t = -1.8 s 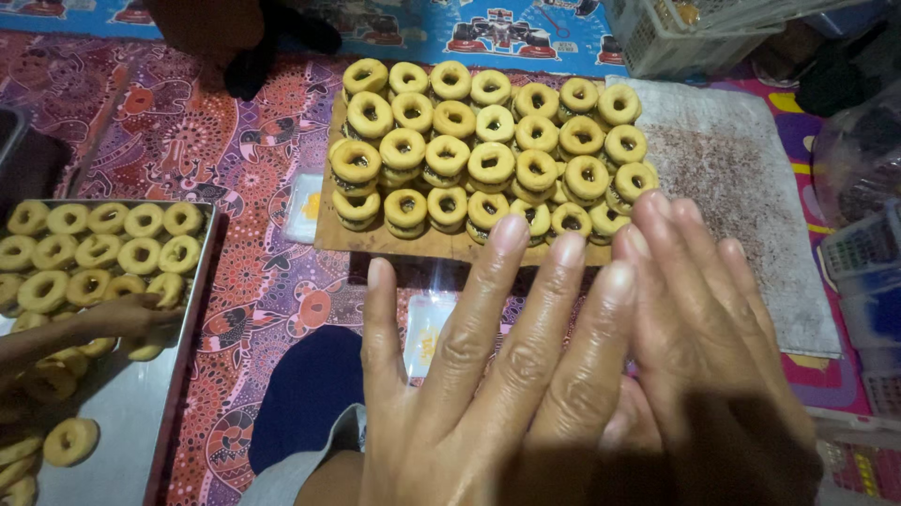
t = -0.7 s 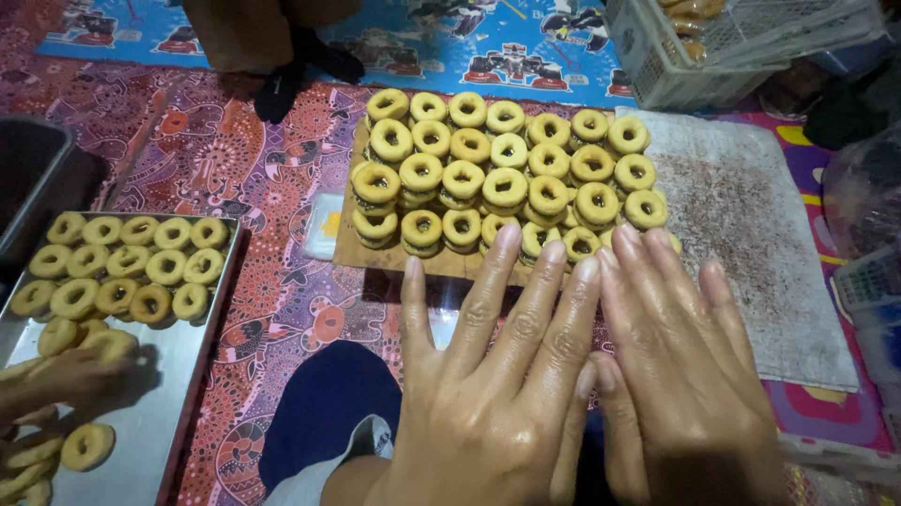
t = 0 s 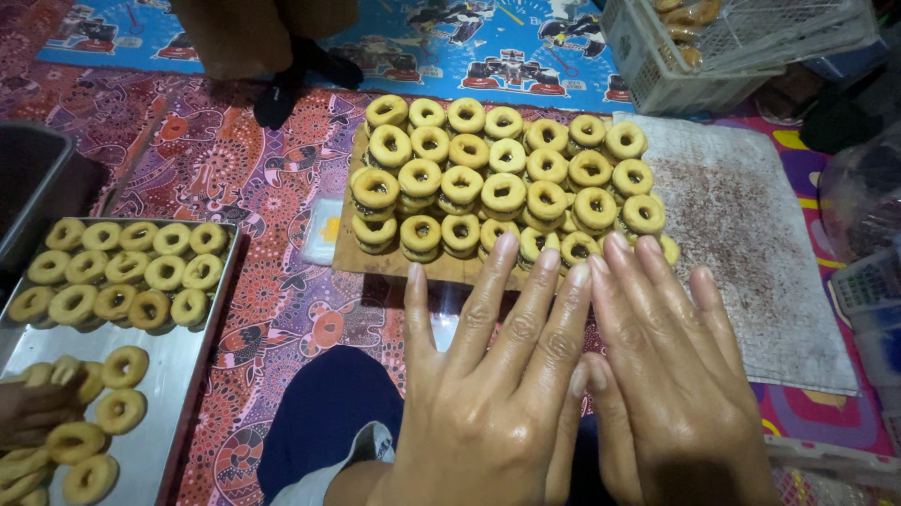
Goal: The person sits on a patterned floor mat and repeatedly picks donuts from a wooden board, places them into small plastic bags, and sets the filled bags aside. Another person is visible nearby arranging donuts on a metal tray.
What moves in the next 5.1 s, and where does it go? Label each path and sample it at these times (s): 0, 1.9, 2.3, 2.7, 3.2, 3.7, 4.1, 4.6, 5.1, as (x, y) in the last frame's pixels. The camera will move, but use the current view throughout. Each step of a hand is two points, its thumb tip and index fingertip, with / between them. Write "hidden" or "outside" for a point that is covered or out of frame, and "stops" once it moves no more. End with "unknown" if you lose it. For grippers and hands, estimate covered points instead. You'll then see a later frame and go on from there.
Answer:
ring donut with chocolate sprinkles: (503, 193) (503, 193) (503, 193) (503, 193) (503, 193) (509, 171) (507, 155) (457, 235) (436, 292)
clear plastic bag with yellow logo: hidden hidden hidden (440, 321) (468, 305) (432, 259) (423, 249) (438, 265) (443, 311)

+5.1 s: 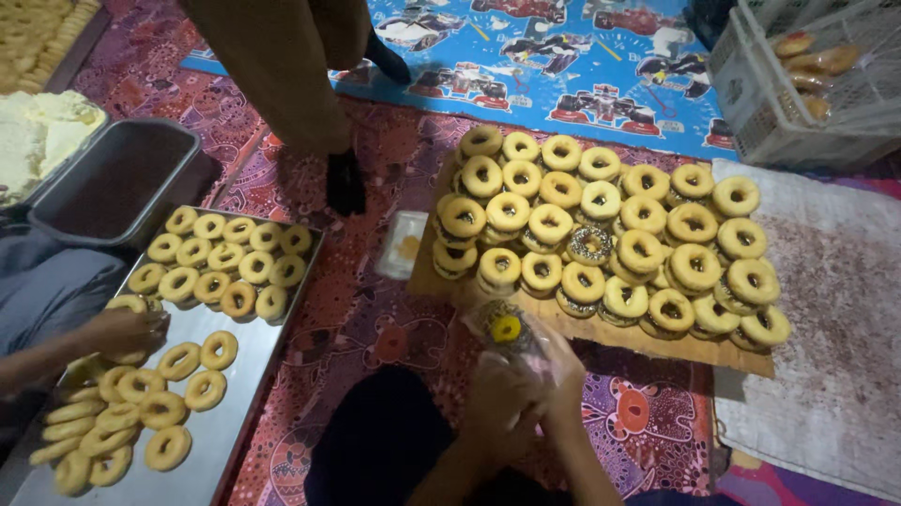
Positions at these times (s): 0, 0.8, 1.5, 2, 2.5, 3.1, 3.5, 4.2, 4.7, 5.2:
ring donut with chocolate sprinkles: (507, 332) (413, 457) (426, 459) (435, 432) (459, 436) (566, 425) stops
ring donut with chocolate sprinkles: (639, 252) (639, 252) (639, 252) (639, 252) (639, 252) (639, 252) (639, 252) (636, 255) (604, 344) (544, 326)
clear plastic bag with yellow logo: (507, 335) (416, 460) (427, 450) (435, 433) (459, 438) (566, 425) stops
clear plastic bag with yellow logo: hidden (501, 393) (501, 393) (501, 393) (501, 393) (500, 407) (503, 390) (505, 327) (500, 319) (531, 326)
left hand: (541, 404)/(534, 381) (404, 432)/(407, 421) (369, 429)/(396, 421) (414, 430)/(420, 433) (444, 457)/(442, 453) (498, 400)/(502, 394) (494, 359)/(488, 344) (476, 299)/(488, 292) (460, 306)/(494, 298) (553, 388)/(533, 342)
right hand: (516, 362)/(523, 311) (421, 442)/(405, 413) (434, 442)/(411, 442) (468, 411)/(453, 408) (474, 423)/(482, 407) (529, 388)/(536, 371) (513, 396)/(513, 385) (605, 267)/(646, 248) (587, 374)/(608, 333) (528, 359)/(550, 321)

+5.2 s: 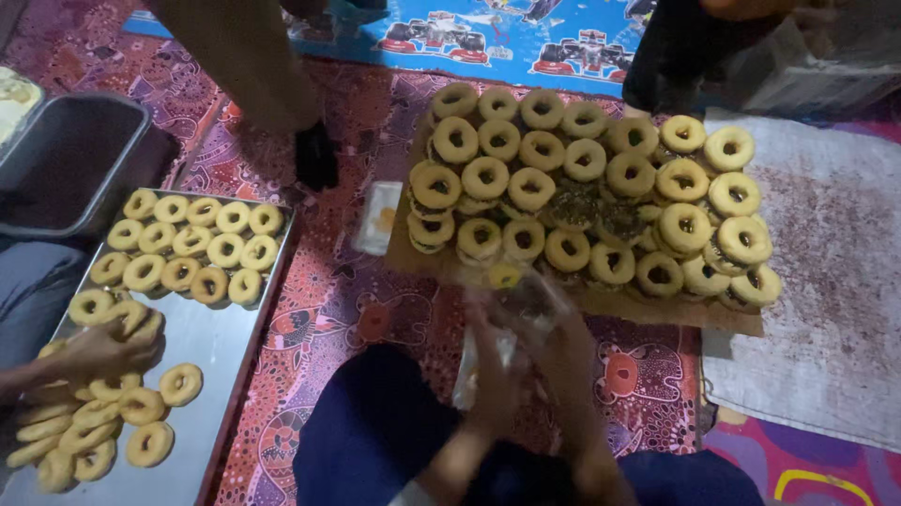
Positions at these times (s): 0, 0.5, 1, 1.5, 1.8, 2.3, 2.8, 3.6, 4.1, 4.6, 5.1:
ring donut with chocolate sprinkles: (524, 302) (393, 419) (396, 409) (384, 442) (388, 451) (393, 466) (371, 400) (545, 381) (564, 366) stops
clear plastic bag with yellow logo: (515, 294) (399, 413) (395, 397) (387, 435) (394, 418) (394, 460) (370, 403) (544, 381) (564, 367) stops
clear plastic bag with yellow logo: (485, 369) (485, 369) (485, 369) (485, 369) (485, 369) (485, 369) (485, 369) (481, 373) (513, 363) (525, 283) (489, 182)
left hand: (540, 356)/(519, 309) (413, 421)/(395, 392) (375, 406)/(374, 389) (370, 403)/(377, 398) (384, 402)/(386, 390) (335, 424)/(348, 404) (346, 437)/(351, 440) (473, 352)/(474, 350) (489, 324)/(485, 304) (501, 244)/(488, 230) (451, 166)/(474, 166)
right hand: (514, 326)/(537, 286) (428, 407)/(423, 393) (405, 434)/(402, 397) (384, 414)/(378, 400) (391, 399)/(378, 376) (409, 440)/(396, 418) (411, 412)/(415, 417) (539, 358)/(566, 341) (517, 357)/(517, 338) (545, 284)/(537, 267) (561, 224)/(601, 195)

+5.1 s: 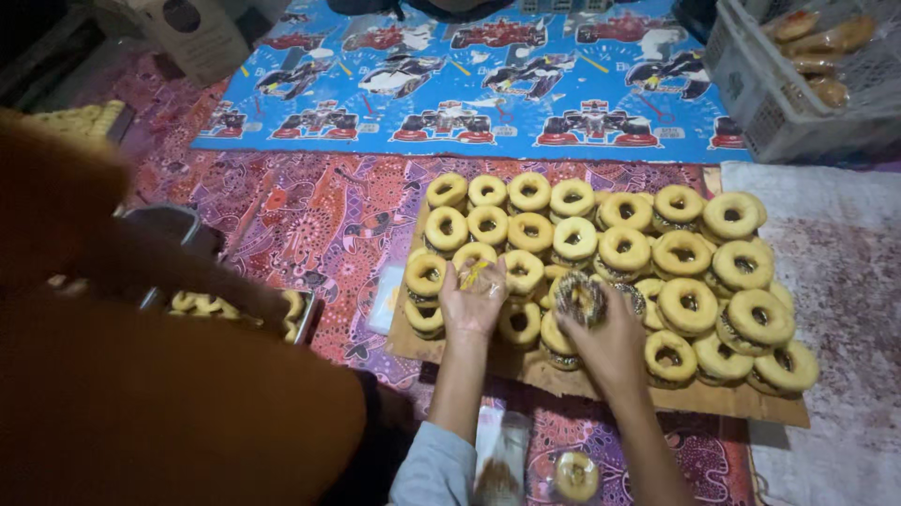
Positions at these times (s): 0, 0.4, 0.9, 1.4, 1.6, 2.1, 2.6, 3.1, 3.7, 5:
ring donut with chocolate sprinkles: (574, 475) (574, 475) (574, 475) (574, 475) (574, 475) (574, 475) (574, 475) (574, 475) (605, 503) hidden
ring donut with chocolate sprinkles: (579, 298) (530, 309) (520, 347) outside outside outside outside outside (587, 481) hidden
clear plastic bag with yellow logo: (574, 475) (574, 475) (574, 475) (574, 475) (574, 475) (574, 475) (574, 475) (574, 475) (603, 502) hidden
clear plastic bag with yellow logo: (481, 278) (515, 287) (506, 339) outside outside outside outside outside (593, 486) hidden
left hand: (447, 261)/(469, 260) (477, 264)/(494, 239) (536, 411)/(501, 353) (398, 504)/(409, 494) (383, 505)/(395, 501) outside outside/(386, 505) outside (575, 470)/(578, 474) (491, 437)/(490, 416)
right hand: (554, 322)/(597, 290) (523, 333)/(548, 289) (523, 374)/(533, 319) outside/(437, 505) outside (450, 477)/(444, 452) outside outside (594, 477)/(592, 465) outside

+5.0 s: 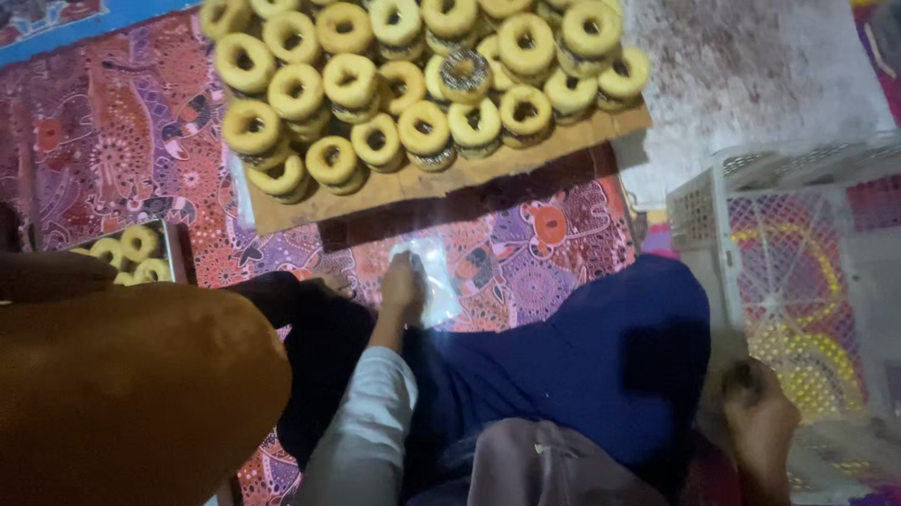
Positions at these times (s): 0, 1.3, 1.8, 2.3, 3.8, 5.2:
ring donut with chocolate sprinkles: (463, 73) (480, 76) (361, 158) (415, 209) (345, 382) (374, 402)
clear plastic bag with yellow logo: (427, 280) (377, 127) (300, 133) (358, 206) (308, 385) (349, 391)
white plastic mesh crate: (802, 295) (692, 238) stops
left hand: (419, 265)/(412, 249) (347, 137)/(360, 132) (329, 161)/(361, 129) (169, 182)/(187, 185) (342, 357)/(345, 347) (348, 383)/(351, 378)
right hand: (813, 412)/(878, 411) (467, 101)/(511, 57) (358, 190)/(361, 128) (416, 226)/(428, 171) (340, 360)/(306, 336) (379, 349)/(377, 344)

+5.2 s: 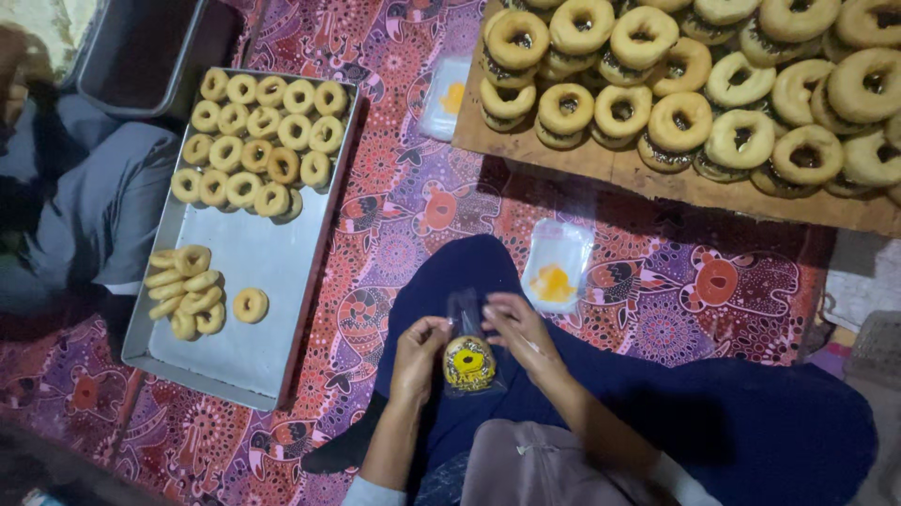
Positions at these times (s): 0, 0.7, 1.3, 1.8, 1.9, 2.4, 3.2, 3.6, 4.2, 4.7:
ring donut with chocolate sprinkles: (469, 363) (478, 362) (473, 352) (449, 353) (459, 344) (463, 332) (469, 315) (478, 286) (573, 278) (676, 269)
clear plastic bag with yellow logo: (469, 349) (476, 354) (470, 347) (449, 346) (459, 338) (462, 320) (469, 306) (478, 286) (573, 278) (676, 269)
clear plastic bag with yellow logo: (556, 266) (556, 266) (556, 266) (556, 266) (556, 266) (556, 266) (556, 266) (556, 266) (577, 262) (616, 236)
left hand: (445, 329)/(449, 326) (443, 322)/(451, 327) (440, 316)/(448, 320) (412, 317)/(420, 322) (419, 310)/(425, 313) (430, 303)/(436, 305) (436, 271)/(445, 275) (452, 292)/(452, 297) (562, 265)/(563, 254) (594, 229)/(599, 209)
right hand: (490, 314)/(487, 307) (483, 341)/(486, 329) (482, 332)/(484, 318) (501, 279)/(499, 271) (513, 277)/(510, 268) (483, 301)/(484, 280) (494, 289)/(493, 284) (509, 289)/(514, 275) (622, 253)/(655, 232) (620, 258)/(613, 229)

